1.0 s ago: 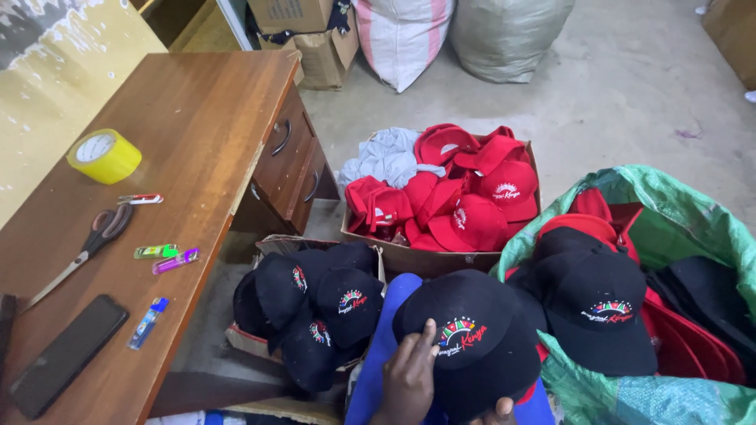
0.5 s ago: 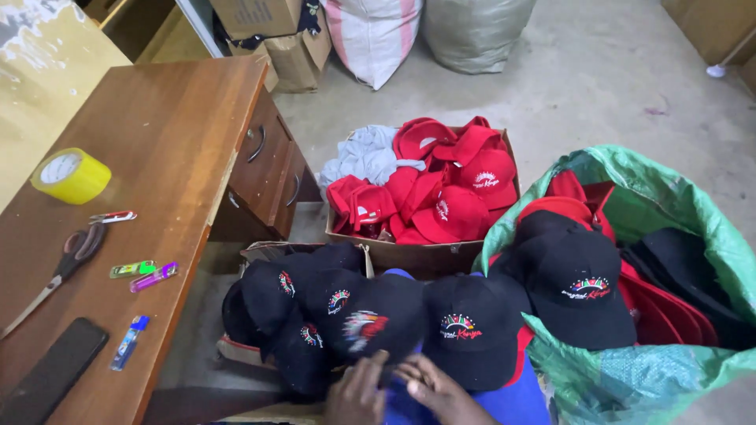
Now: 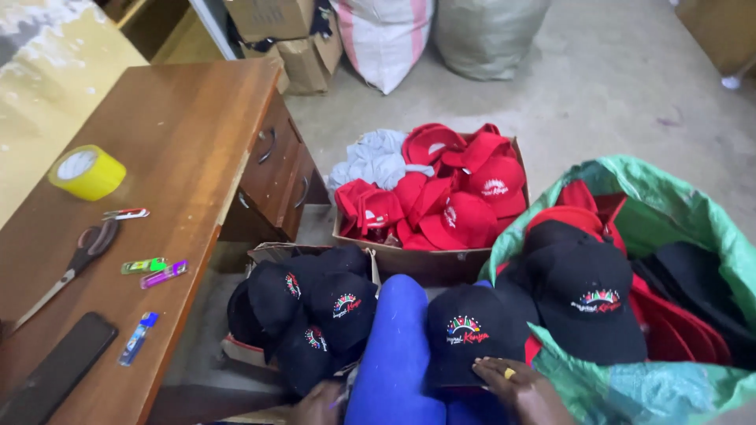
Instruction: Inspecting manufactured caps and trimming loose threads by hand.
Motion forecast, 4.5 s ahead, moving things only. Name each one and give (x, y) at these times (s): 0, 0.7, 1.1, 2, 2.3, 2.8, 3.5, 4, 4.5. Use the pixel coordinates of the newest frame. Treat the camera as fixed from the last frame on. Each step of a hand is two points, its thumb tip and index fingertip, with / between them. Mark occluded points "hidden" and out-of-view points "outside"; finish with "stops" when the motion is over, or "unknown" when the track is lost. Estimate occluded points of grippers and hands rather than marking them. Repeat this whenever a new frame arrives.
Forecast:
black cap with embroidered logo: (475, 334) (458, 332) (456, 331) (460, 330) (460, 330) (458, 330) (461, 330) (463, 329) (457, 325)
left hand: (353, 394)/(356, 374) (417, 314)/(442, 302) (415, 348)/(408, 314) (426, 353)/(426, 328) (424, 353)/(425, 329) (429, 353)/(425, 329) (429, 354)/(427, 330) (428, 351)/(430, 327) (430, 345)/(428, 324)
right hand: (490, 390)/(476, 365) (496, 375)/(468, 343) (486, 370)/(474, 327) (474, 389)/(474, 327) (470, 389)/(471, 329) (466, 396)/(471, 330) (467, 395)/(473, 329) (471, 390)/(478, 327) (469, 373)/(466, 327)

